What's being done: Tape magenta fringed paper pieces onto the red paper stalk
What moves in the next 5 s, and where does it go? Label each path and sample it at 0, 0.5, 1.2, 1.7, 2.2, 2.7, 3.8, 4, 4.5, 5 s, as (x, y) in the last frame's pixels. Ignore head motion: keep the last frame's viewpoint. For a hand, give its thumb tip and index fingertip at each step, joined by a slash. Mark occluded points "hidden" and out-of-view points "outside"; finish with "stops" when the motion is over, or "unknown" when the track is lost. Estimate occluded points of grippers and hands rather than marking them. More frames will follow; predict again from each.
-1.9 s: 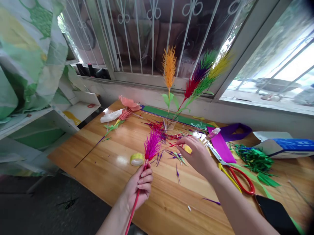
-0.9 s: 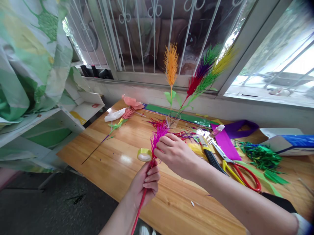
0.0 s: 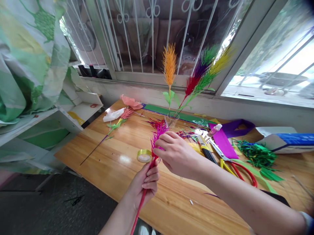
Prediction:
thin red-magenta paper piece: hidden (158, 159) (160, 159) (159, 158) (156, 156) (160, 153) (158, 150) stops
right hand: (160, 157)/(157, 157) (160, 158)/(158, 160) (160, 158)/(159, 160) (162, 156)/(163, 159) (159, 155)/(161, 157) (159, 152)/(160, 157) (158, 150)/(156, 155) (156, 149)/(156, 154) (156, 148)/(156, 153) (158, 151)/(157, 156)

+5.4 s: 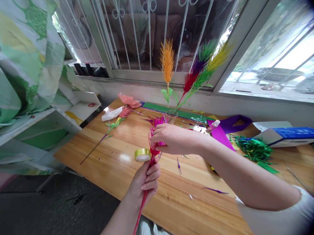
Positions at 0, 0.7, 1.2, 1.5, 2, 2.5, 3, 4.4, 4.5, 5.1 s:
yellowish tape roll: (143, 155) (147, 158) (146, 156) (146, 156) (155, 169) (170, 170) (163, 177) (173, 182) stops
thin red-magenta paper piece: (156, 146) hidden hidden hidden hidden hidden hidden (161, 163) stops
left hand: (151, 158)/(155, 160) (155, 160)/(156, 165) (155, 160)/(156, 163) (155, 159)/(156, 163) (154, 158)/(155, 167) (150, 157)/(153, 169) (153, 159)/(154, 162) (155, 164)/(152, 168) stops
right hand: (157, 146)/(158, 151) (157, 149)/(158, 153) (155, 154)/(157, 155) (156, 154)/(156, 153) (168, 174)/(156, 169) (178, 176)/(174, 171) (173, 185)/(167, 182) (165, 160)/(164, 166) (166, 161)/(164, 166) (166, 163)/(165, 168)

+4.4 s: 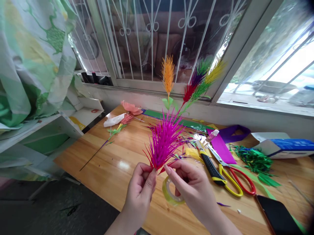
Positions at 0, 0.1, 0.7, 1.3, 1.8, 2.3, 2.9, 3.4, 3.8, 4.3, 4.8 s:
red paper stalk with magenta fringed head: (156, 166) (157, 166) (157, 167) (158, 165) (157, 164) (155, 163) (154, 163) (154, 161) (154, 162) (152, 162) (152, 159)
yellowish tape roll: (173, 191) (173, 191) (174, 191) (175, 188) (173, 183) (175, 180) (170, 178) (166, 177) (164, 174) (165, 176) (162, 176)
left hand: (156, 172)/(153, 176) (156, 172)/(153, 176) (156, 172)/(152, 176) (161, 172)/(153, 166) (157, 169)/(151, 168) (153, 168)/(150, 168) (151, 166)/(152, 168) (154, 166)/(151, 169) (152, 166)/(153, 171) (149, 166)/(150, 180) (149, 164)/(149, 173)
right hand: (166, 168)/(165, 174) (166, 169)/(165, 174) (167, 171)/(166, 176) (168, 168)/(167, 174) (165, 182)/(162, 170) (164, 178)/(160, 174) (160, 174)/(158, 170) (159, 176)/(162, 168) (159, 178)/(167, 174) (162, 179)/(167, 178) (160, 179)/(162, 175)

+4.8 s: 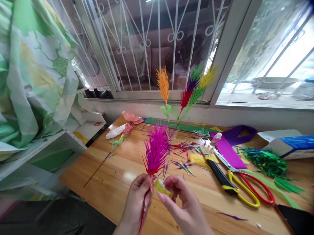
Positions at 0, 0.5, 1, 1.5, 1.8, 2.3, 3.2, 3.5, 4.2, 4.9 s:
red paper stalk with magenta fringed head: (152, 171) (150, 169) (150, 168) (149, 167) (148, 168) (148, 168) (146, 164) (147, 166) (150, 175) (148, 176)
yellowish tape roll: (163, 189) (159, 182) (163, 180) (159, 180) (159, 181) (159, 181) (143, 175) (138, 174) (143, 178) (160, 191)
left hand: (149, 177)/(150, 186) (149, 172)/(148, 181) (148, 171)/(148, 179) (149, 169)/(149, 177) (147, 170)/(149, 177) (149, 172)/(150, 175) (141, 176)/(144, 176) unknown
right hand: (161, 192)/(164, 188) (158, 183)/(162, 183) (159, 180)/(163, 182) (156, 182)/(161, 183) (154, 182)/(160, 183) (155, 183)/(159, 183) (138, 181)/(138, 181) (139, 171)/(137, 165) (173, 154)/(172, 151) (161, 199)/(156, 190)

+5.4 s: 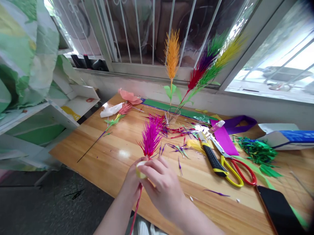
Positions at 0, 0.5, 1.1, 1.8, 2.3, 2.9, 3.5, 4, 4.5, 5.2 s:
red paper stalk with magenta fringed head: (147, 155) (147, 153) (148, 156) (151, 156) (153, 157) (152, 157) (153, 158) (153, 157) stops
yellowish tape roll: (141, 170) (135, 157) (135, 156) (138, 156) (140, 157) (140, 157) (142, 158) (140, 157) stops
thin red-magenta paper piece: hidden hidden (173, 136) (157, 158) (156, 156) (155, 160) (155, 162) (156, 160) stops
right hand: (144, 175)/(139, 174) (147, 152)/(148, 147) (174, 136)/(173, 135) (163, 154)/(159, 160) (159, 153)/(161, 159) (158, 159)/(155, 162) (157, 159)/(158, 163) (161, 159)/(156, 160) (160, 155)/(155, 155) (160, 160)/(156, 159)

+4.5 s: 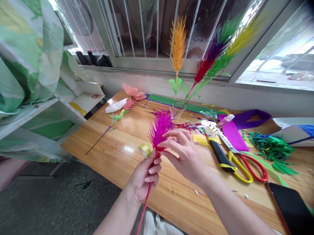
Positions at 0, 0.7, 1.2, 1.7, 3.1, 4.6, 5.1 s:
red paper stalk with magenta fringed head: (158, 150) (156, 149) hidden hidden (152, 147) (149, 145) (145, 142)
yellowish tape roll: (145, 150) (143, 150) (146, 153) (151, 158) (166, 160) (154, 159) (141, 153)
right hand: (165, 148)/(160, 147) (164, 152)/(160, 152) (138, 154)/(139, 148) (149, 161)/(147, 148) (165, 163)/(161, 156) (153, 165)/(154, 165) (129, 155)/(130, 153)

